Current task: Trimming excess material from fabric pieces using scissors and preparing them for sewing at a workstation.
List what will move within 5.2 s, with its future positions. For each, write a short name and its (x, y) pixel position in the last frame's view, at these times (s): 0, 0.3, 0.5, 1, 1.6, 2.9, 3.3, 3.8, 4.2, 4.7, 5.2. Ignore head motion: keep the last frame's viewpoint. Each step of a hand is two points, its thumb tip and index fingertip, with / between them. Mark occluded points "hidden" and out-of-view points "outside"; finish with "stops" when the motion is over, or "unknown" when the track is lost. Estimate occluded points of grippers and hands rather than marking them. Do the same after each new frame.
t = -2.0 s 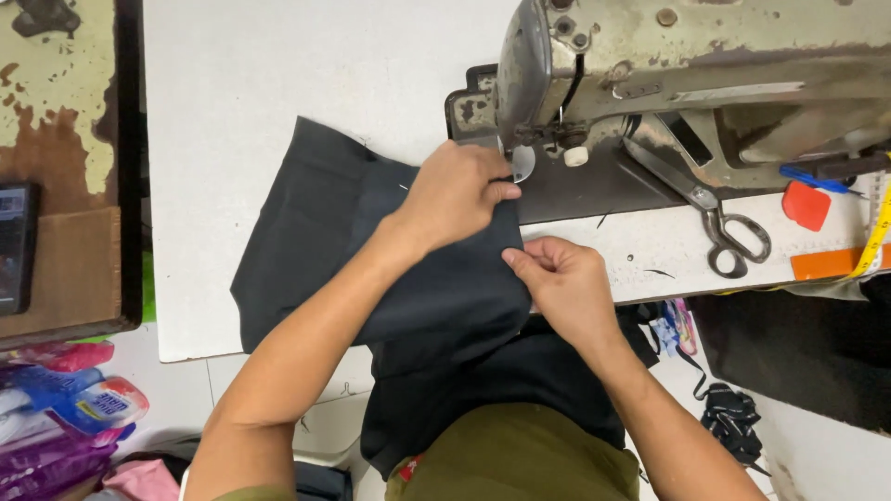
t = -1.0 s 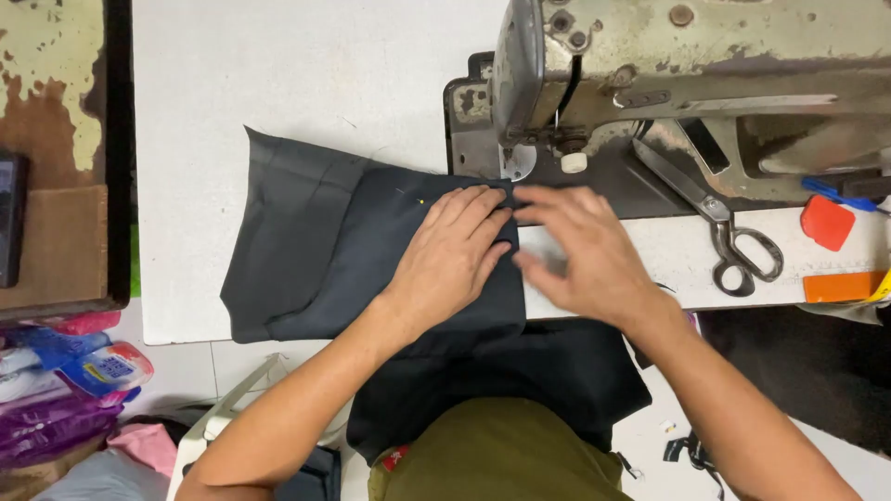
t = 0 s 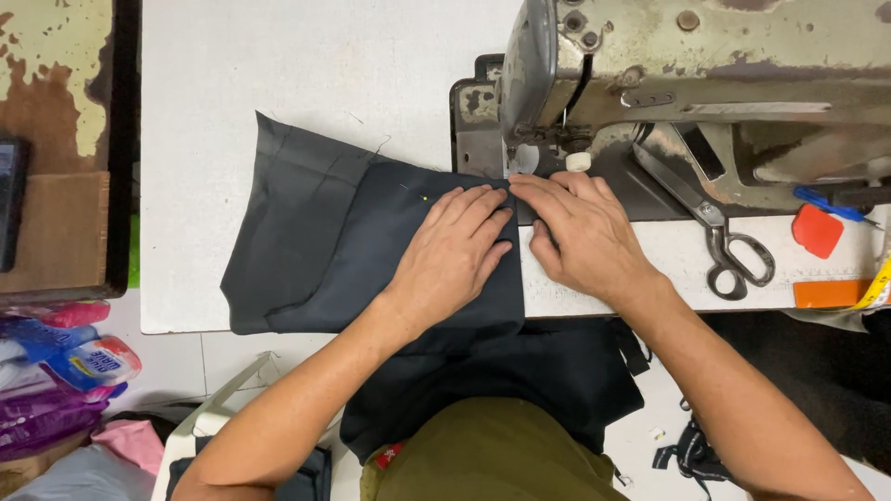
dark navy fabric piece: (390, 248) (390, 244) (388, 232) (389, 223) (388, 227) (403, 281) (416, 289) (404, 274) stops
left hand: (510, 246)/(509, 210) (517, 263)/(508, 208) (515, 247)/(507, 191) (514, 237)/(509, 182) (515, 234)/(508, 180) (443, 256)/(422, 198) (445, 269)/(446, 230) (518, 358)/(501, 304) (482, 318)/(491, 294) (492, 309)/(491, 296) (488, 372)/(507, 325)
right hand: (540, 220)/(513, 191) (535, 217)/(512, 194) (545, 170)/(558, 152) (538, 144)/(547, 154) (548, 149)/(570, 165) (478, 399)/(474, 394) (498, 347)/(489, 343) (463, 415)/(464, 398) (463, 419)/(459, 413) (501, 317)/(504, 307) (495, 350)/(483, 364)

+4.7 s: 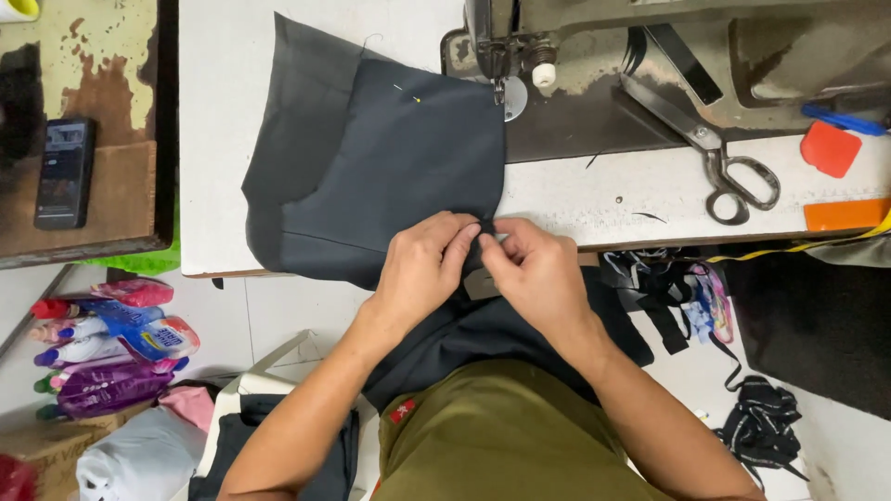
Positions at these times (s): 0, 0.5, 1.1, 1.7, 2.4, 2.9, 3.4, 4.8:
dark navy fabric piece: (398, 198) (399, 198) (394, 196) (391, 191) (377, 177) (380, 177) (379, 168) (380, 155)
left hand: (476, 231)/(478, 221) (471, 286)/(489, 242) (481, 243)/(489, 234) (368, 129)/(346, 124) (486, 139)/(487, 120) (506, 187)/(512, 142) (485, 210)/(501, 163) (506, 193)/(514, 148)
right hand: (486, 240)/(491, 233) (485, 277)/(474, 290) (519, 228)/(503, 228) (502, 223)/(497, 228) (500, 227)/(501, 247) (507, 229)/(519, 230) (508, 259)/(495, 230) (503, 248)/(500, 212)

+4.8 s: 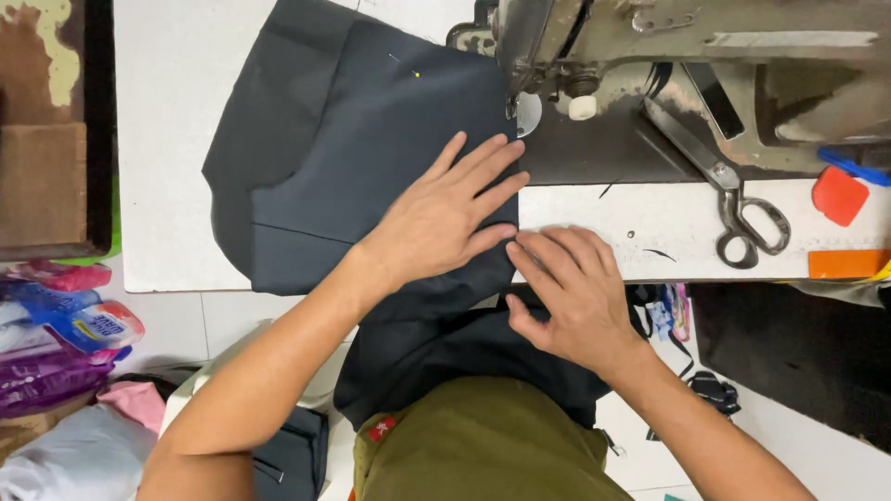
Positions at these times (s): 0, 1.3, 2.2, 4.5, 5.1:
dark navy fabric piece: (373, 170) (367, 130) (364, 105) (364, 72) (281, 8)
left hand: (516, 223)/(528, 172) (491, 212)/(506, 157) (487, 188)/(503, 157) (422, 158)/(400, 101) (449, 12)/outside
right hand: (509, 284)/(510, 247) (502, 266)/(513, 209) (505, 237)/(512, 177) outside (551, 135)/(584, 155)

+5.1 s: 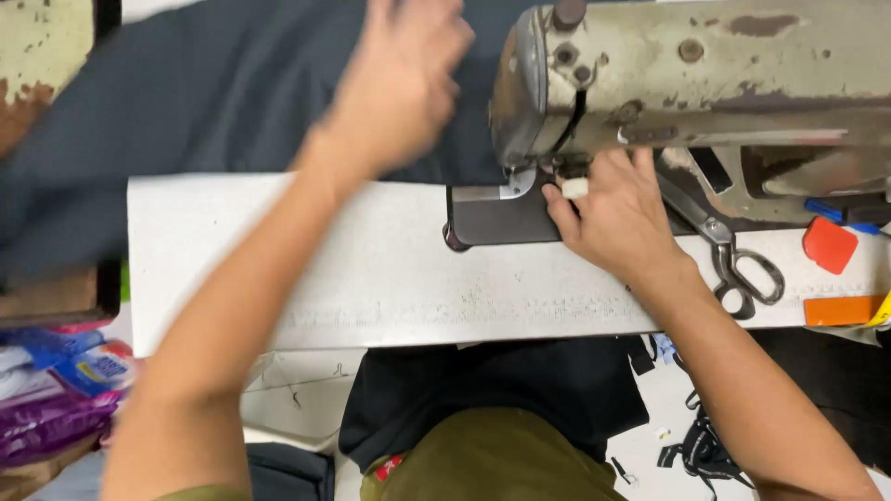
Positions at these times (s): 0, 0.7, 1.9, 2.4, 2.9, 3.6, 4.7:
dark navy fabric piece: (285, 90) (326, 98) (324, 90) (327, 75) (278, 98) (232, 201) (245, 273)
large metal scissors: (714, 232) (714, 232) (714, 232) (714, 232) (716, 239) (540, 328) (486, 327)
left hand: (444, 85)/(463, 39) (495, 179)/(491, 134) (494, 174)/(488, 125) (529, 132)/(541, 62) (423, 101)/(392, 42) (363, 187)/(315, 141) (365, 256)/(314, 193)
right hand: (545, 194)/(578, 209) (808, 246)/(860, 212) unknown

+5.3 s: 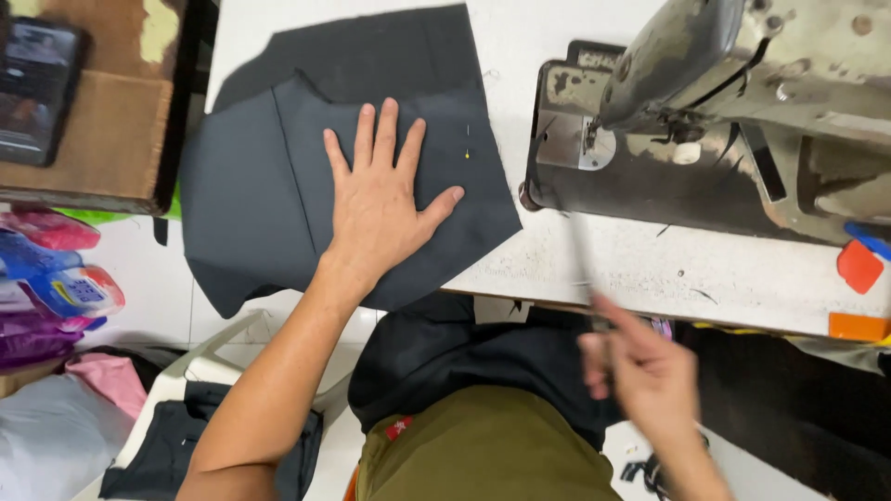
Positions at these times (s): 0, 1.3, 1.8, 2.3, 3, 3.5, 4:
dark navy fabric piece: (331, 178) (410, 171) (418, 141) (408, 182) (604, 324) (588, 259) (580, 248)
large metal scissors: (588, 289) (785, 234) (785, 234) (785, 234) (785, 234) hidden hidden
left hand: (458, 186)/(419, 122) (521, 168)/(530, 132) (508, 174)/(506, 158) (518, 172)/(516, 175) (483, 168)/(480, 157) (470, 157)/(492, 136) (487, 174)/(506, 159)
right hand: (601, 336)/(599, 292) (593, 305)/(563, 272) outside outside (858, 300)/(881, 286) (610, 158)/(614, 161) (588, 253)/(595, 211)

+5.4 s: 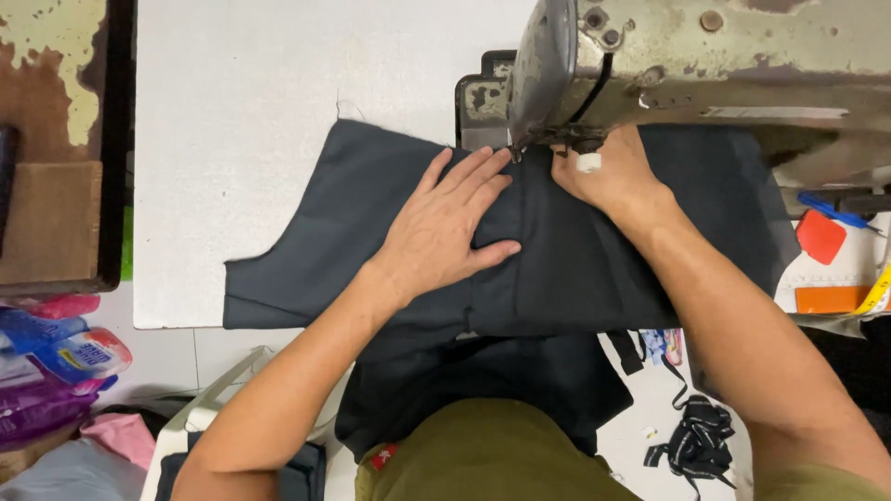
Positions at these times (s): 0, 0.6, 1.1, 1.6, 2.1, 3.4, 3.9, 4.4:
dark navy fabric piece: (515, 234) (522, 242) (518, 243) (516, 240) (515, 200) (433, 185) (437, 174) (412, 152)
left hand: (521, 248)/(509, 175) (522, 251)/(511, 189) (510, 268)/(498, 212) (511, 297)/(502, 230) (511, 252)/(502, 181) (507, 160)/(497, 87) (508, 157)/(493, 85) (450, 147)/(433, 88)
right hand: (554, 130)/(569, 151) (830, 192)/(824, 191) (515, 345)/(507, 296) (526, 343)/(511, 305) (523, 299)/(513, 257) (802, 219)/(819, 192) unknown

